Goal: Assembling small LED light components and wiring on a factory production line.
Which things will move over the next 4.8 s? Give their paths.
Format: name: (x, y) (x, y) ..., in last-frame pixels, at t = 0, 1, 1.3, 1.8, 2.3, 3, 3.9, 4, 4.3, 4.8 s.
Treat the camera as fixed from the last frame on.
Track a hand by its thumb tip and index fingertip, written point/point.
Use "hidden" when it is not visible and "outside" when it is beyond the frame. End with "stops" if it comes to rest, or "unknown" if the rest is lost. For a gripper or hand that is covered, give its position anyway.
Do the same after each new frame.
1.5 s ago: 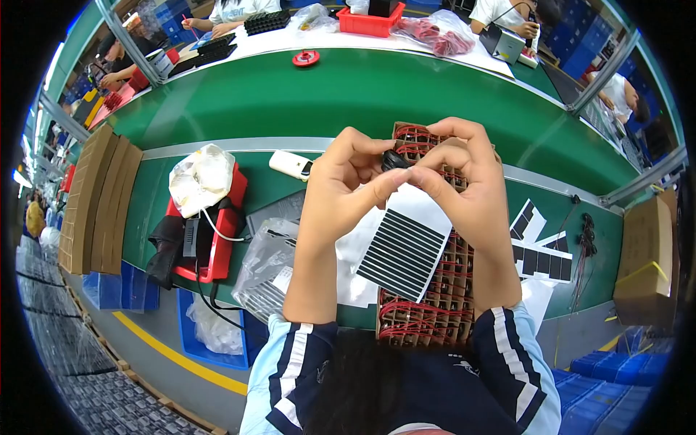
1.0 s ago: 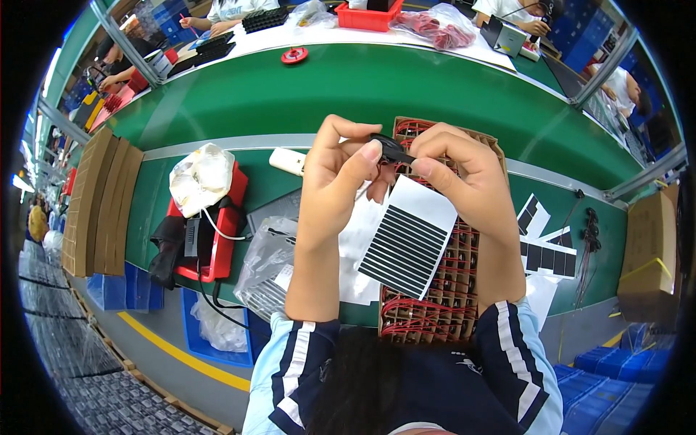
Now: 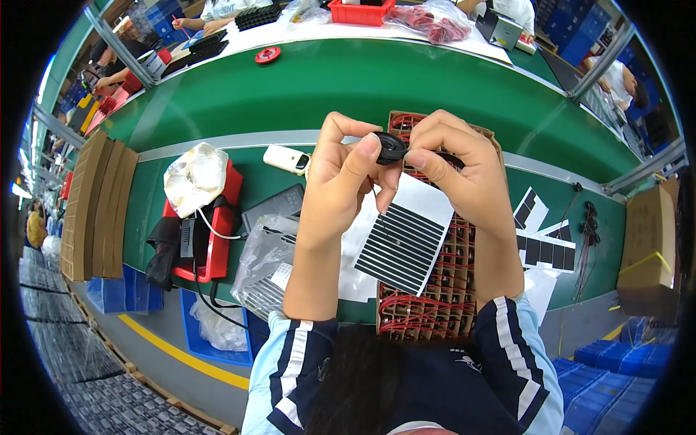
small round black speaker with wire: (388, 149) (390, 146) (381, 145) (395, 152) (402, 151) (390, 141) (403, 148) (402, 147) (397, 146) (408, 160)
black adhesive foam strip: (448, 159) (442, 155) (439, 153) (441, 152) (414, 148) hidden hidden hidden hidden hidden
left hand: (369, 138)/(372, 133) (377, 127)/(373, 136) (354, 122)/(360, 139) (395, 142)/(390, 139) (391, 139)/(399, 136) (388, 135)/(378, 129) (392, 144)/(390, 130) (390, 143)/(388, 129) (405, 156)/(389, 133) (391, 151)/(405, 121)
right hand: (412, 160)/(415, 158) (404, 153)/(416, 154) (404, 151)/(411, 156) (409, 154)/(414, 158) (413, 157)/(421, 156) (418, 150)/(427, 148) (416, 164)/(428, 162) (417, 164)/(427, 163) (413, 164)/(425, 163) (402, 185)/(430, 143)

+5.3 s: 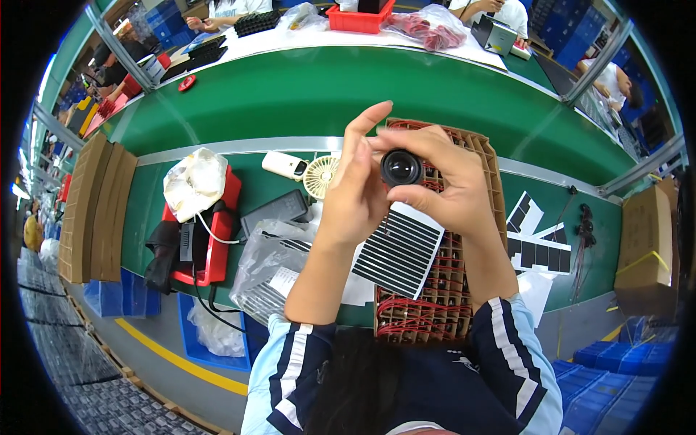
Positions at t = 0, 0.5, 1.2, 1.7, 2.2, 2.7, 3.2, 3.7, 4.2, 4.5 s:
small round black speaker with wire: (401, 169) (381, 174) (371, 155) (378, 166) (390, 175) (394, 168) (403, 168) (412, 172) (408, 173) (401, 169)
left hand: (358, 135)/(377, 106) (365, 152)/(370, 115) (358, 144)/(377, 114) (363, 157)/(386, 130) (413, 184)/(407, 137) (400, 171)/(410, 132) (389, 163)/(381, 117) (408, 171)/(383, 119) (409, 172)/(381, 118) (383, 158)/(385, 126)
right hand: (387, 203)/(384, 137) (375, 202)/(376, 145) (377, 180)/(382, 130) (394, 174)/(385, 144) (411, 157)/(402, 154) (418, 157)/(409, 156) (421, 142)/(403, 149) (422, 140)/(409, 149) (421, 138)/(410, 156) (431, 142)/(402, 152)

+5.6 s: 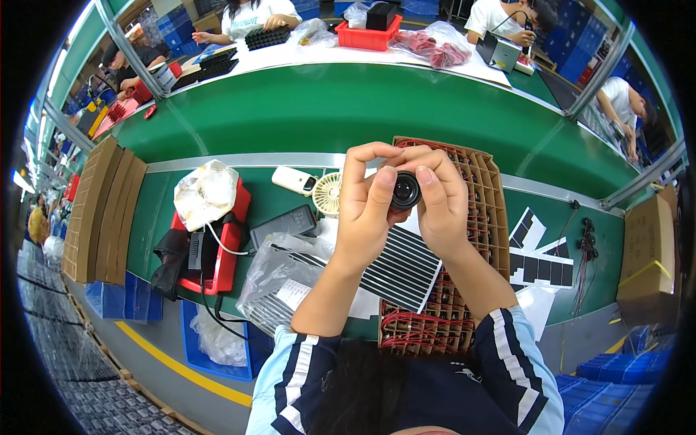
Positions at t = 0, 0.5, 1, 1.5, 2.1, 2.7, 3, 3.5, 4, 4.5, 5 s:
small round black speaker with wire: (405, 190) (374, 179) (343, 177) (333, 166) (329, 158) (320, 156) (313, 162) (326, 164) (333, 164) (330, 171) (355, 184)
left hand: (384, 168)/(389, 151) (412, 189)/(382, 151) (366, 173)/(354, 158) (348, 164)/(349, 147) (333, 158)/(327, 137) (304, 143)/(329, 134) (317, 152)/(337, 152) (343, 166)/(344, 155) (354, 179)/(350, 152) (356, 187)/(349, 157) (379, 200)/(379, 175)
right hand: (426, 169)/(403, 171) (444, 151)/(420, 155) (518, 133)/(499, 127) (490, 241)/(490, 232) (535, 230)/(539, 223) (530, 219)/(535, 221) (532, 219)/(537, 220) (532, 218)/(536, 221) (533, 218)/(535, 222) (535, 217)/(538, 221) (466, 179)/(465, 179)

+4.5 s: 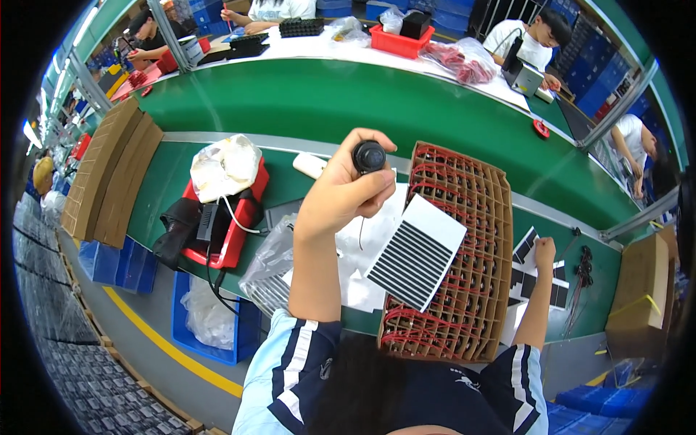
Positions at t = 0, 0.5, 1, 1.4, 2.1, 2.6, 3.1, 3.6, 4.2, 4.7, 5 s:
small round black speaker with wire: (369, 157) (392, 173) (411, 184) (420, 185) (402, 182) (495, 265) (585, 280) hidden hidden hidden hidden
small round black speaker with wire: hidden hidden hidden hidden hidden hidden hidden hidden hidden (526, 191) (503, 210)
left hand: (392, 176)/(389, 147) (413, 191)/(415, 168) (432, 204)/(429, 183) (435, 205)/(436, 184) (425, 204)/(423, 172) (432, 219)/(430, 193) (419, 222)/(433, 205) (488, 385)/(498, 367) (429, 352)/(439, 346) (212, 231)/(172, 180) (411, 187)/(401, 146)
right hand: (538, 239)/(540, 242) (490, 186)/(489, 186) (434, 190)/(434, 186) (433, 190)/(438, 175) (426, 243)/(395, 186) (561, 247)/(556, 258) (579, 286)/(583, 290) (525, 219)/(526, 212) (490, 206)/(490, 201) (535, 185)/(530, 183) (496, 216)/(498, 198)

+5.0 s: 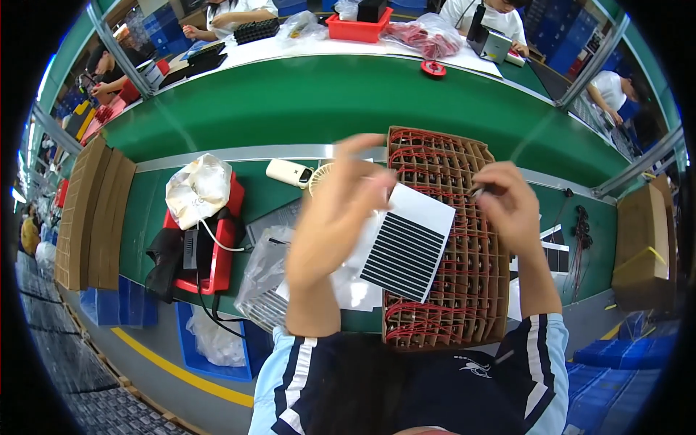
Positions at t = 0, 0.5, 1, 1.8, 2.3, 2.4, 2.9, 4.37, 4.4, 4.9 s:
small round black speaker with wire: (486, 189) (387, 161) (376, 164) (398, 170) (404, 179) (407, 177) (403, 166) (413, 184) (412, 183) (397, 180)
black adhesive foam strip: hidden hidden hidden hidden (405, 228) (416, 227) (440, 237) (427, 189) (427, 189) (417, 192)
left hand: (379, 188)/(362, 144) (397, 166)/(395, 145) (383, 169)/(376, 152) (405, 175)/(397, 165) (414, 185)/(405, 172) (414, 183)/(405, 170) (412, 171)/(402, 158) (411, 192)/(400, 170) (411, 193)/(400, 171) (387, 180)/(384, 156)
right hand: (480, 197)/(479, 177) (443, 201)/(444, 174) (393, 225)/(388, 213) (392, 221)/(396, 214) (441, 247)/(445, 242) (461, 255)/(468, 249) (443, 244)/(438, 231) (437, 197)/(435, 191) (436, 197)/(434, 192) (426, 200)/(428, 186)

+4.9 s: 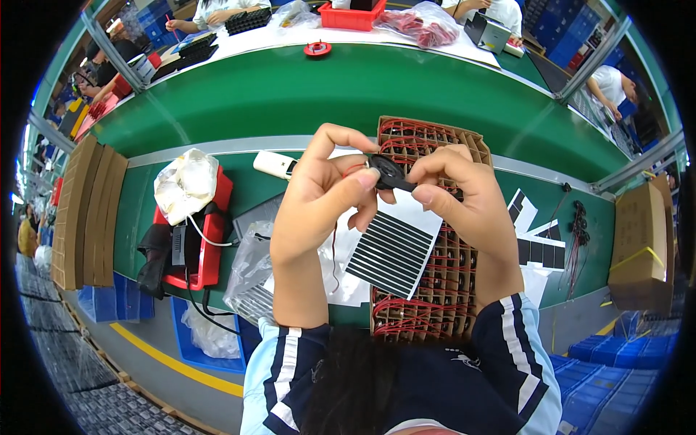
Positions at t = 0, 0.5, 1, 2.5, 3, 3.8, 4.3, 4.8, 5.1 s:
small round black speaker with wire: (384, 172) (385, 158) (399, 168) (402, 163) (402, 160) (404, 166) (401, 164) (404, 163) (406, 168)
black adhesive foam strip: (406, 185) (410, 181) (415, 176) (441, 179) (450, 180) (449, 185) (451, 185) (423, 168) (440, 175)
left hand: (373, 172)/(371, 147) (396, 163)/(372, 146) (388, 156)/(381, 150) (404, 164)/(386, 141) (393, 159)/(377, 142) (379, 146)/(380, 150) (408, 165)/(386, 149) (387, 145)/(383, 146) (393, 149)/(390, 154)
right hand: (414, 194)/(418, 179) (418, 199)/(431, 198) (420, 183)/(431, 182) (418, 185)/(433, 161) (430, 185)/(441, 179) (425, 190)/(437, 184) (421, 183)/(433, 176) stops

